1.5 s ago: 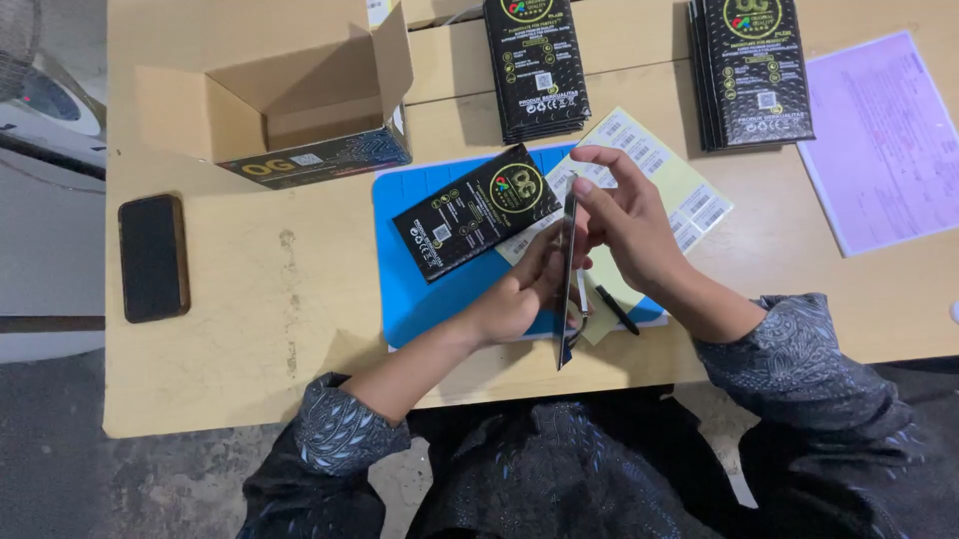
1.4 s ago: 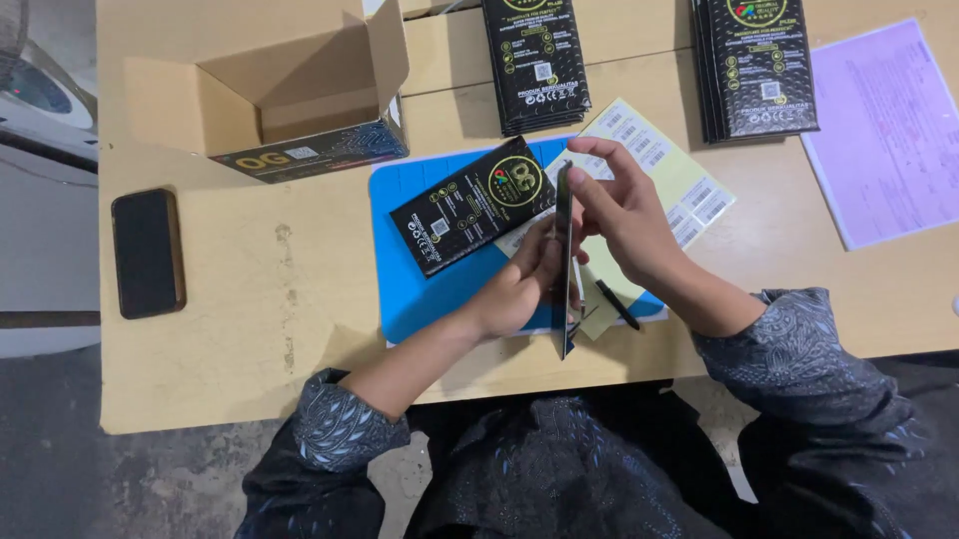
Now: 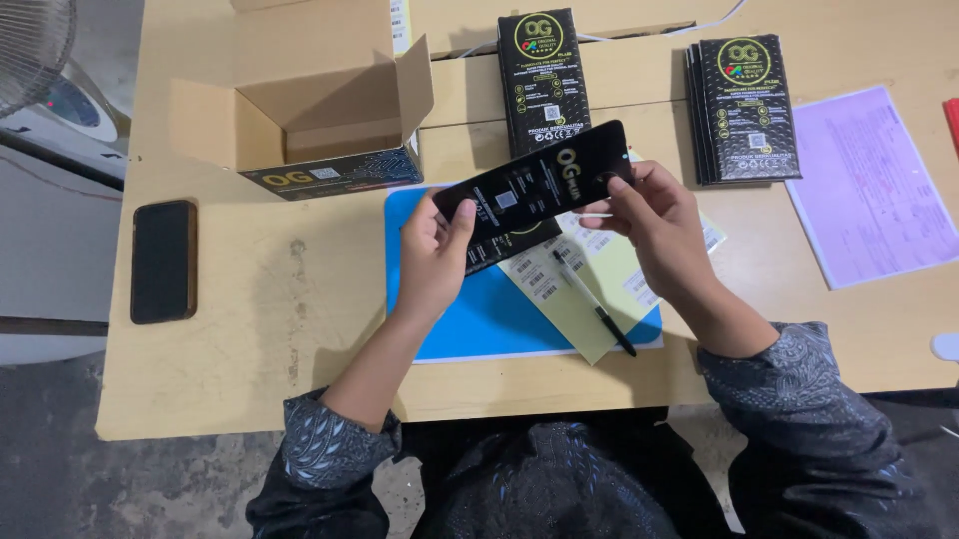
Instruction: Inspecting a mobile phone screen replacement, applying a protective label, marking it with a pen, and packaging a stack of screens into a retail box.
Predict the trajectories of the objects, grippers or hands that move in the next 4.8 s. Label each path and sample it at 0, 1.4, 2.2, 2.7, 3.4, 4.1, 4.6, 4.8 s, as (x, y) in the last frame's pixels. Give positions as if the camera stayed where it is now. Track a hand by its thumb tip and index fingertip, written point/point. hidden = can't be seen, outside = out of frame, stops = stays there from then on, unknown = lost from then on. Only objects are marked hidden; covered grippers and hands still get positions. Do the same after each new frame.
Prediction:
phone replacement screen: (532, 195) (534, 193) (503, 180) (493, 192) (510, 205) (540, 249) (521, 240) (523, 241)
clear printed protective film: (532, 192) (562, 241) (510, 261) (508, 268) (520, 207) (538, 213) (521, 222) (523, 219)
left hand: (468, 206)/(470, 200) (490, 277)/(494, 206) (427, 230)/(402, 140) (419, 241)/(412, 163) (463, 241)/(469, 194) (455, 208)/(486, 210) (438, 192)/(464, 200) (444, 193)/(469, 201)
right hand: (611, 184)/(607, 181) (671, 199)/(674, 197) (614, 257)/(620, 255) (603, 269)/(608, 269) (620, 221)/(624, 222) (655, 197)/(660, 209) (623, 228)/(626, 231) (631, 218)/(630, 221)

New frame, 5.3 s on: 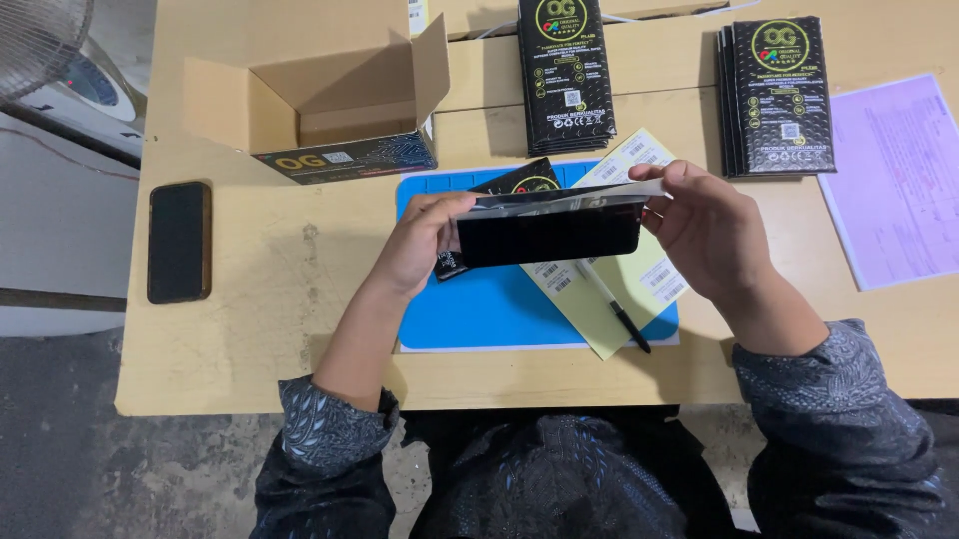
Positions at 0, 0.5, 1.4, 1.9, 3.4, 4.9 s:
phone replacement screen: (548, 234) (544, 221) (580, 179) (581, 181) (580, 236) (572, 259)
clear printed protective film: (557, 201) (574, 212) (584, 175) (587, 184) (580, 236) (572, 259)
left hand: (476, 192)/(494, 210) (493, 211)/(518, 215) (507, 221)/(537, 196) (513, 227)/(537, 204) (568, 254)/(565, 242) (526, 235)/(555, 249)
right hand: (677, 178)/(666, 193) (698, 190)/(700, 197) (539, 263)/(525, 244) (599, 192)/(591, 183) (572, 240)/(575, 223) (561, 258)/(559, 248)

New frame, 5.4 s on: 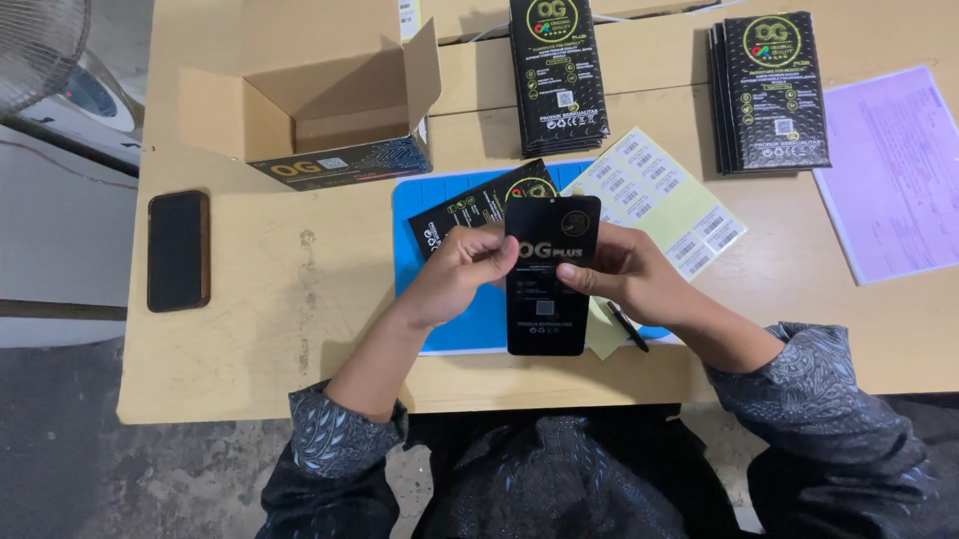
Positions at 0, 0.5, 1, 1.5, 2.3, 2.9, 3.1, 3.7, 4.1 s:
phone replacement screen: (550, 275) (576, 197) (512, 175) (546, 199) (562, 211) (572, 217) (574, 219) stops
clear printed protective film: (550, 275) (576, 197) hidden hidden hidden hidden hidden hidden hidden
small white barcode label: hidden hidden hidden hidden hidden (659, 256) (621, 201) (576, 189) (577, 197)
left hand: (512, 245)/(529, 262) (590, 287)/(552, 208) (528, 268)/(491, 177) (567, 309)/(546, 214) (564, 315)/(555, 225) (565, 300)/(551, 218) (575, 314)/(573, 231) (571, 304)/(566, 229) (582, 314)/(575, 236)
right hand: (540, 268)/(541, 264) (593, 250)/(583, 167) (676, 248)/(674, 231) (659, 272)/(663, 259) (664, 277)/(669, 261) (679, 262)/(676, 261) (628, 211)/(642, 203) (582, 198)/(592, 194) (595, 203)/(609, 143)

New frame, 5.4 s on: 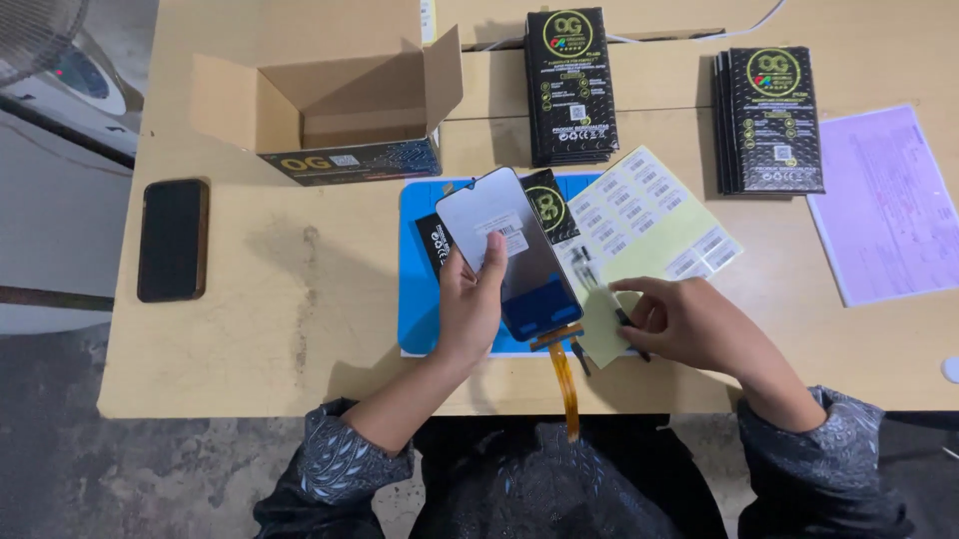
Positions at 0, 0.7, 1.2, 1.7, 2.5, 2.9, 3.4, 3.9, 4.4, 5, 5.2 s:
phone replacement screen: (509, 255) (552, 333) (552, 331) (552, 334) (553, 334) (552, 334) (560, 345) (604, 221) (670, 120) (654, 129) (642, 138)
black OG screen sleeve: (487, 228) (487, 228) (487, 228) (487, 228) (487, 228) (487, 228) (487, 228) (487, 228) (506, 223) (504, 210) (501, 211)
black and white pen: (611, 304) (657, 352) (647, 344) (648, 345) (655, 349) (650, 352) (620, 287) (651, 306) stops
small white barcode label: (499, 226) (546, 314) (547, 315) (549, 318) (549, 319) (547, 317) (549, 317) (612, 179) hidden hidden hidden
left hand: (502, 236)/(494, 224) (566, 343)/(549, 313) (568, 345)/(548, 312) (568, 349)/(548, 316) (567, 352)/(548, 319) (566, 349)/(547, 313) (558, 348)/(540, 302) (556, 200)/(563, 172) (534, 261)/(515, 174) (550, 242)/(513, 147) (549, 238)/(513, 144)
right hand: (621, 339)/(615, 293) (565, 322)/(589, 322) (574, 300)/(589, 321) (576, 299)/(591, 322) (583, 296)/(595, 322) (580, 295)/(593, 324) (609, 308)/(637, 288) (644, 175)/(641, 110) (732, 118)/(767, 72) (722, 136)/(769, 90) (705, 148)/(750, 103)

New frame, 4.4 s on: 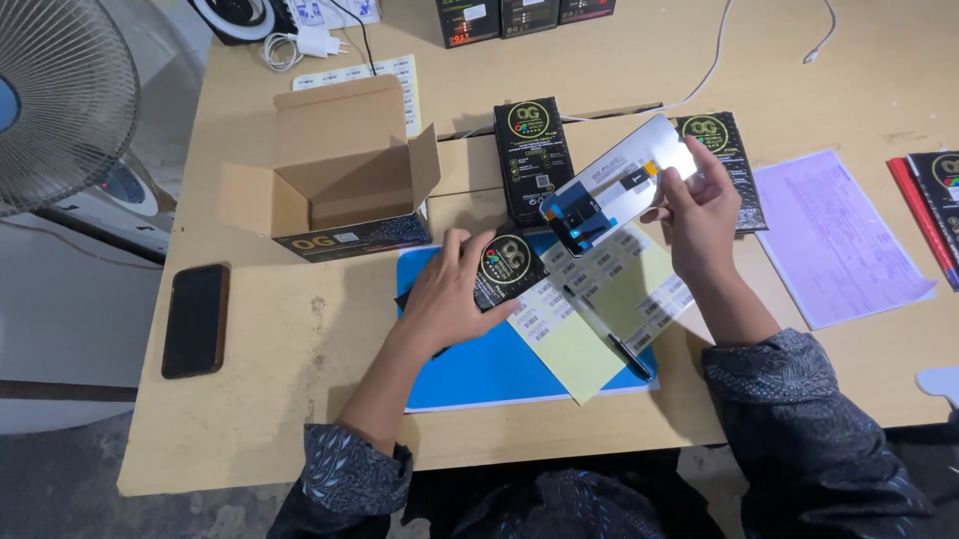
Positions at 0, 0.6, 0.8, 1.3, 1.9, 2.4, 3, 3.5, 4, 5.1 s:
phone replacement screen: (619, 183) (603, 192) (594, 200) hidden hidden hidden hidden hidden hidden hidden
black OG screen sleeve: (487, 280) (481, 268) (479, 269) (494, 275) (612, 180) (713, 165) (715, 174) stops
black OG screen sleeve: (533, 157) (533, 157) (533, 157) (533, 157) (533, 157) (533, 157) (567, 155) (495, 285) (502, 286) (473, 288)
phone replacement screen: hidden hidden hidden hidden hidden hidden hidden hidden (590, 235) (529, 230)
left hand: (514, 311)/(492, 238) (526, 293)/(484, 216) (525, 290)/(484, 214) (531, 304)/(503, 226) (499, 301)/(509, 233) (499, 290)/(518, 243) (518, 284)/(494, 236) (532, 310)/(481, 238) (533, 312)/(528, 243) (525, 302)/(527, 260)
right hand: (668, 177)/(690, 140) (659, 192)/(688, 153) (646, 203)/(676, 165) (555, 281)/(540, 243) (596, 233)/(650, 144) (667, 182)/(719, 132) (608, 212)/(617, 184) (567, 323)/(558, 270) (623, 223)/(618, 241) (573, 283)/(559, 268)

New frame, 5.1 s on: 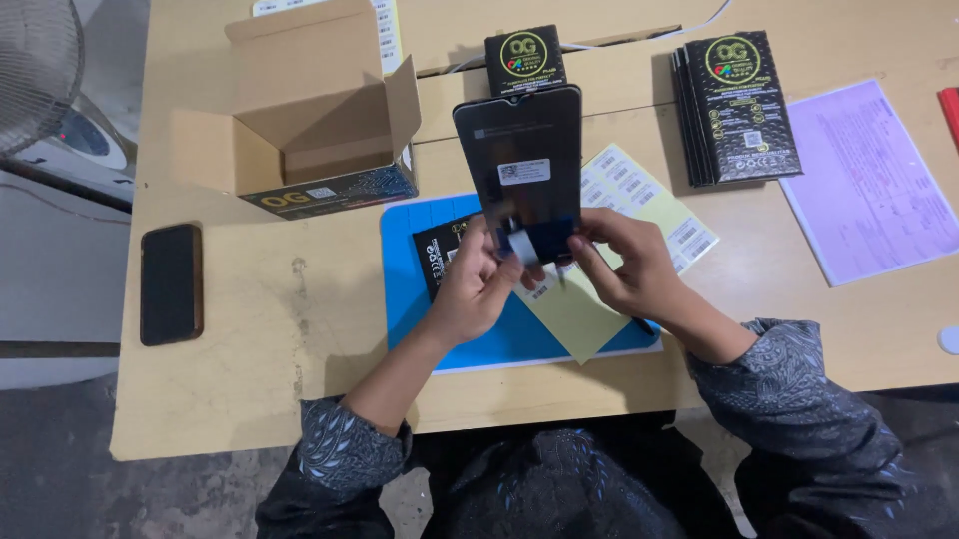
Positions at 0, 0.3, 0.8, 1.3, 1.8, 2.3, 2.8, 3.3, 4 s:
phone replacement screen: (523, 177) (536, 155) (549, 151) (538, 163) (571, 138) (646, 81) (550, 150) (541, 158) (521, 199)
left hand: (518, 260)/(520, 212) (543, 279)/(547, 269) (538, 265)/(549, 284) (540, 268)/(548, 273) (547, 265)/(557, 256) (578, 313)/(591, 296) (554, 312)/(559, 288) (535, 276)/(554, 270) (535, 294)/(554, 302)
right hand: (572, 237)/(557, 220) (581, 230)/(559, 209) (585, 219)/(567, 195) (574, 230)/(559, 205) (585, 222)/(575, 194) (663, 153)/(647, 132) (576, 222)/(565, 194) (575, 235)/(558, 206) (566, 265)/(544, 249)

